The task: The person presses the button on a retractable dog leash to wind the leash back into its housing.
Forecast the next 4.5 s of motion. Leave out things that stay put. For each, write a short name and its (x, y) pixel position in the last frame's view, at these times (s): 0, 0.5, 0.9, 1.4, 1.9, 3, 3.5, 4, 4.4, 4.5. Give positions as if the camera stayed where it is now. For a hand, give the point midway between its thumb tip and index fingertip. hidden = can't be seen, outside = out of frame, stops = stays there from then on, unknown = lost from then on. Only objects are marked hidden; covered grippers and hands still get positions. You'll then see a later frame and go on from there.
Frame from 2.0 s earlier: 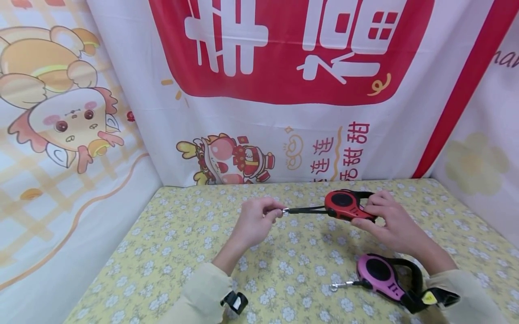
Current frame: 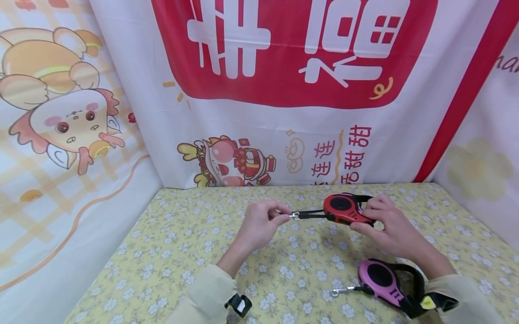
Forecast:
red retractable dog leash: (345, 209) (345, 208) (345, 209) (344, 208) (344, 209) (343, 210) (348, 211) (367, 227) (377, 235) (377, 234)
left hand: (286, 215) (285, 212) (286, 215) (287, 216) (287, 217) (291, 219) (297, 220) (314, 224) (326, 231) (328, 232)
right hand: (349, 228) (349, 228) (349, 228) (348, 227) (348, 227) (346, 227) (352, 229) (375, 244) (380, 250) (382, 253)

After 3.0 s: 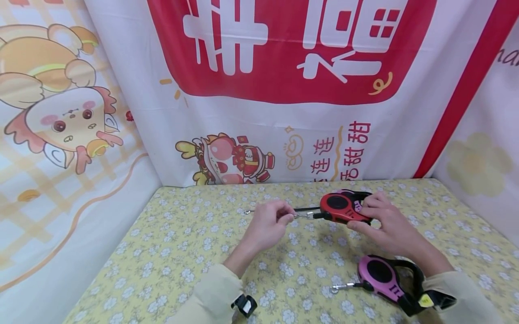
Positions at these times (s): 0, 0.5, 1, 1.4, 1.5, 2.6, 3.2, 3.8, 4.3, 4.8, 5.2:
red retractable dog leash: (342, 207) (348, 208) (367, 224) (377, 232) stops
left hand: (290, 216) (296, 217) (313, 221) (326, 228) (327, 229) (249, 205) (251, 209) (257, 214) (249, 208) (244, 197) (242, 192)
right hand: (345, 224) (352, 226) (374, 240) (380, 247) (381, 249) (357, 202) (354, 206) (354, 209) (349, 209) (356, 205) (367, 206)

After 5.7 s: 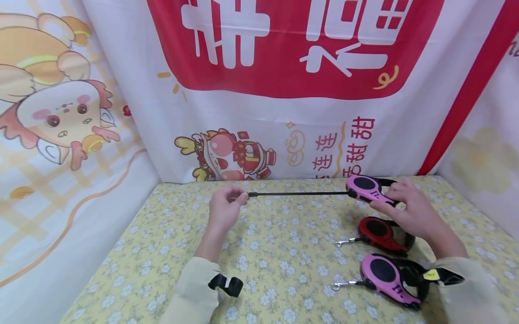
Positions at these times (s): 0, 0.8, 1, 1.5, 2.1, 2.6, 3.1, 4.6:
pink retractable dog leash: (367, 190) (364, 188) (362, 188) (359, 189) (355, 191) (352, 191) (348, 193) (343, 194)
left hand: (243, 193) (248, 190) (249, 191) (250, 190) (254, 192) (255, 192) (256, 192) (263, 194)
right hand: (368, 205) (365, 207) (364, 206) (360, 206) (357, 208) (354, 209) (352, 211) (345, 212)

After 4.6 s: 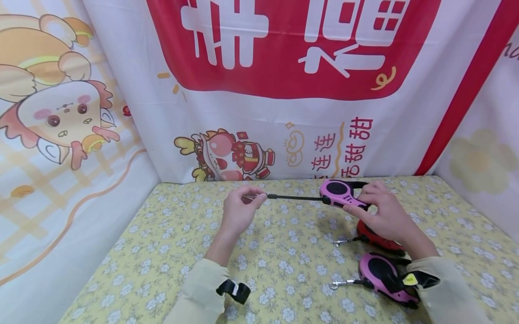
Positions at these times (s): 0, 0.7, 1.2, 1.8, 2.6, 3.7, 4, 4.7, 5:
pink retractable dog leash: (341, 193) (339, 195) (337, 195) (335, 196) (333, 196) stops
left hand: (262, 193) (265, 195) (268, 197) (270, 197) (273, 199) (277, 201) (278, 202) stops

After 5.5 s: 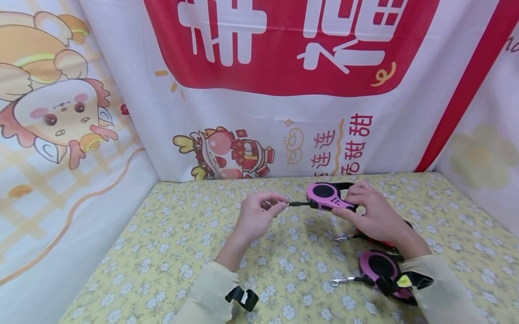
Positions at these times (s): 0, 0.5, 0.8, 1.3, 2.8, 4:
pink retractable dog leash: (328, 196) (327, 196) (327, 196) (326, 197) (331, 195) (346, 186)
right hand: (335, 214) (334, 215) (334, 215) (333, 215) (336, 213) (347, 200)

